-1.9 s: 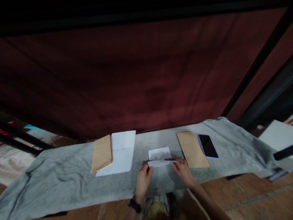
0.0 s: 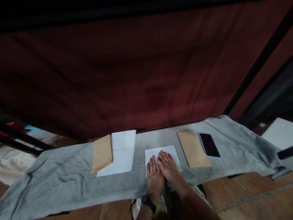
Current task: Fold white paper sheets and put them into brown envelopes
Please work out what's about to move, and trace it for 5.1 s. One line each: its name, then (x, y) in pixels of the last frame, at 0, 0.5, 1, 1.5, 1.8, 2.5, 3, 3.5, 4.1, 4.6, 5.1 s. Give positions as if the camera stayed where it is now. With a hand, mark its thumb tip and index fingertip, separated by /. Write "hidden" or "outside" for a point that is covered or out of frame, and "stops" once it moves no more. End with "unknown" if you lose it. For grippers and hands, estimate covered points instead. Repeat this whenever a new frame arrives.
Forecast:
left hand: (158, 170)/(158, 158) (152, 168)/(149, 157) (159, 158)/(157, 149) (156, 160)/(157, 150) (157, 159)/(156, 149) (150, 163)/(146, 154) (164, 173)/(164, 161) (157, 175)/(156, 163) (157, 171)/(154, 160) (163, 165)/(162, 154) (161, 163)/(161, 153)
right hand: (160, 162)/(157, 154) (169, 160)/(171, 149) (169, 159)/(171, 149) (158, 158)/(158, 150) (165, 158)/(165, 149) (172, 159)/(173, 149) (170, 160)/(171, 150) (167, 171)/(167, 159) (173, 171)/(174, 159) (172, 166)/(171, 156) (164, 160)/(162, 152)

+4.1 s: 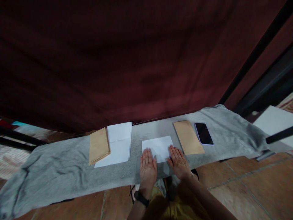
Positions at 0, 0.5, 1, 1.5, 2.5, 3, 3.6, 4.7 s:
left hand: (153, 160)/(150, 150) (159, 154)/(158, 144) (157, 152)/(157, 143) (152, 153)/(148, 144) (153, 153)/(148, 145) (159, 157)/(156, 147) (152, 166)/(148, 155) (155, 160)/(151, 150)
right hand: (169, 159)/(170, 148) (168, 154)/(166, 145) (160, 149)/(158, 142) (164, 149)/(164, 139) (170, 158)/(170, 148) (170, 158)/(171, 147) (170, 158)/(170, 147) (169, 163)/(170, 152)

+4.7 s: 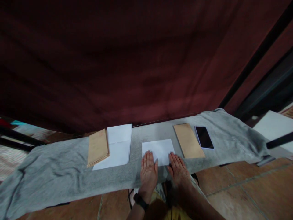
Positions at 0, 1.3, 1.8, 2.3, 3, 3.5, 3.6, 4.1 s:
left hand: (155, 163)/(151, 153) (155, 155)/(156, 145) (151, 153)/(148, 144) (146, 155)/(141, 146) (154, 164)/(152, 153) (148, 166)/(143, 156) (147, 165)/(142, 156) (156, 154)/(157, 145)
right hand: (169, 167)/(170, 156) (156, 153)/(156, 146) (163, 150)/(164, 141) (167, 150)/(170, 141) (161, 161)/(161, 150) (168, 159)/(172, 149) (169, 159)/(173, 149) (159, 152)/(157, 145)

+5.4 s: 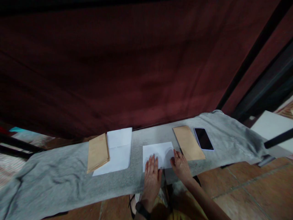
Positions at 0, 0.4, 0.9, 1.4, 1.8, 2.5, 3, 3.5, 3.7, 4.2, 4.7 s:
left hand: (158, 170)/(157, 158) (166, 175)/(162, 162) (162, 174)/(163, 161) (149, 159)/(154, 158) (155, 169)/(157, 175) (162, 170)/(162, 158) (164, 169)/(162, 158) (162, 169)/(162, 158) (163, 165)/(164, 155) (161, 156)/(160, 147) (152, 162)/(148, 153)
right hand: (173, 159)/(173, 150) (174, 159)/(173, 155) (171, 159)/(171, 161) (171, 156)/(168, 153) (175, 159)/(175, 149) (161, 161)/(158, 155) (159, 153)/(158, 146) (166, 167)/(164, 158) (168, 166)/(163, 158) (168, 167)/(163, 157) (169, 166)/(171, 154)

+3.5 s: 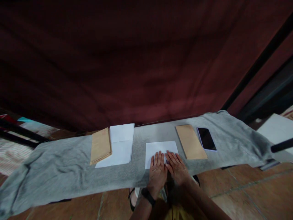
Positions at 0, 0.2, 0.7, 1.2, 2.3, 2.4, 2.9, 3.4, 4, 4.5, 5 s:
left hand: (163, 165)/(164, 155) (164, 162)/(165, 152) (163, 153)/(162, 144) (154, 159)/(150, 149) (159, 160)/(150, 150) (159, 160)/(150, 150) (166, 156)/(165, 147) (162, 152)/(161, 144) (153, 154)/(150, 146) (149, 157)/(146, 148) (149, 157)/(145, 149)
right hand: (168, 164)/(165, 155) (169, 164)/(165, 155) (169, 164)/(165, 155) (170, 163)/(173, 152) (167, 158)/(168, 148) (167, 158)/(168, 148) (169, 157)/(168, 148) (168, 157)/(168, 147) (167, 157)/(168, 147) (169, 158)/(174, 148) (163, 162)/(162, 153)

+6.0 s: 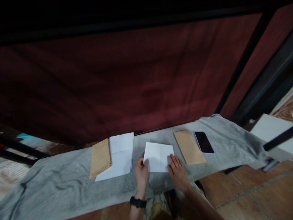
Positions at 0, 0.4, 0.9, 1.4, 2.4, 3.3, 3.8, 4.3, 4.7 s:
white paper sheet: (158, 157) (159, 155) (161, 165) (160, 156) stops
left hand: (146, 159)/(147, 161) (153, 171)/(157, 167) (148, 182)/(154, 172) (151, 165)/(151, 164) (157, 164)/(158, 155) (153, 164)/(151, 155) (155, 163)/(152, 154) (158, 158)/(155, 150) (155, 160)/(152, 151)
right hand: (170, 167)/(169, 156) (175, 167)/(174, 152) (181, 176)/(169, 167) (172, 160)/(170, 159) (169, 158)/(168, 153) (169, 160)/(168, 150) (169, 160)/(168, 150) (169, 160)/(168, 151) (167, 161)/(165, 152)

